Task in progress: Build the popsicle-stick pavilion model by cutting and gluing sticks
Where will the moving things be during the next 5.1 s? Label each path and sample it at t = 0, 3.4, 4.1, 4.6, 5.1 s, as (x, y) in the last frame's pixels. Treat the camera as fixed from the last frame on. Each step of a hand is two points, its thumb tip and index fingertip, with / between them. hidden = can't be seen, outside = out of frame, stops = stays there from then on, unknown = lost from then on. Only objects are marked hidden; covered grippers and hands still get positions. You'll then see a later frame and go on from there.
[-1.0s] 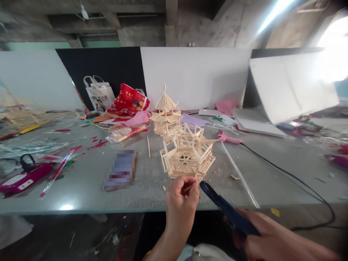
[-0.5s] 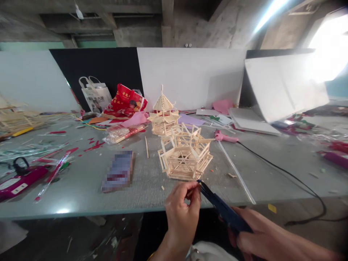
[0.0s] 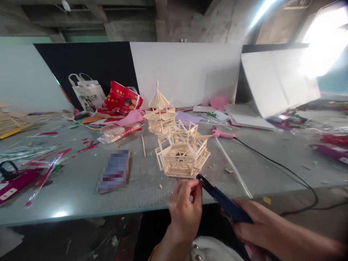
dark blue cutting pliers: (223, 202) (196, 125) (197, 122) (194, 127) (191, 131)
thin wooden stick: (196, 181) hidden hidden (186, 106) (183, 123)
left hand: (197, 186)/(199, 185) (185, 111)/(184, 108) (188, 112)/(187, 109) (188, 106)/(186, 109) (183, 120)/(180, 123)
right hand: (237, 228)/(237, 231) (190, 125)/(194, 132) (191, 123)/(195, 130) unknown

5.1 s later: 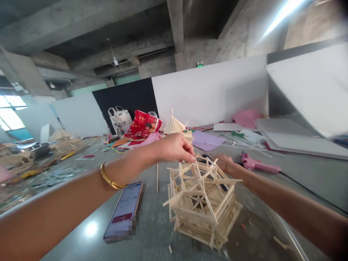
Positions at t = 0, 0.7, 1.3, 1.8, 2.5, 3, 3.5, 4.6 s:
dark blue cutting pliers: (212, 159) (217, 159) stops
left hand: (195, 162)/(192, 162) (191, 173)/(190, 172) (190, 172)/(189, 173) (190, 173)/(192, 175) stops
right hand: (210, 163)/(212, 161) (225, 159)/(227, 156) (230, 165)/(229, 162) (235, 166)/(234, 162) (241, 174)/(240, 167) (244, 182)/(241, 173) (244, 185)/(241, 176) (247, 194)/(242, 186)

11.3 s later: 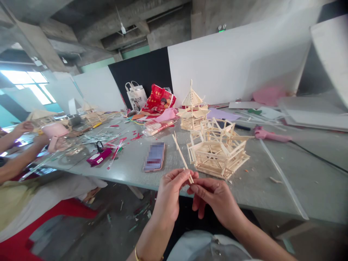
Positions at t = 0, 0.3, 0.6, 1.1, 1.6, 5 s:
dark blue cutting pliers: (239, 127) (239, 127) (239, 127) (239, 127) (239, 127) (243, 190)
thin wooden stick: (183, 159) (183, 159) (184, 157) (184, 157) (184, 158) (203, 159)
thin wooden stick: (183, 158) (184, 159) (185, 157) (186, 157) (186, 158) (206, 159)
left hand: (189, 170)/(194, 174) (191, 171)/(194, 175) (191, 172)/(195, 176) (190, 171)/(194, 171) (189, 171)/(193, 171) (205, 178)/(206, 177)
right hand: (193, 186)/(186, 185) (197, 184)/(188, 186) (195, 183)/(190, 188) (193, 184)/(189, 193) (194, 185)/(189, 195) (253, 197)/(247, 200)

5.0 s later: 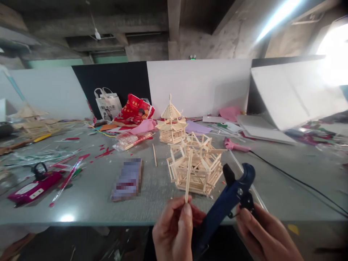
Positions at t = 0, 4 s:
thin wooden stick: (188, 180) (208, 204)
thin wooden stick: (190, 180) (209, 204)
left hand: (191, 205)/(192, 202) (206, 213)/(209, 200)

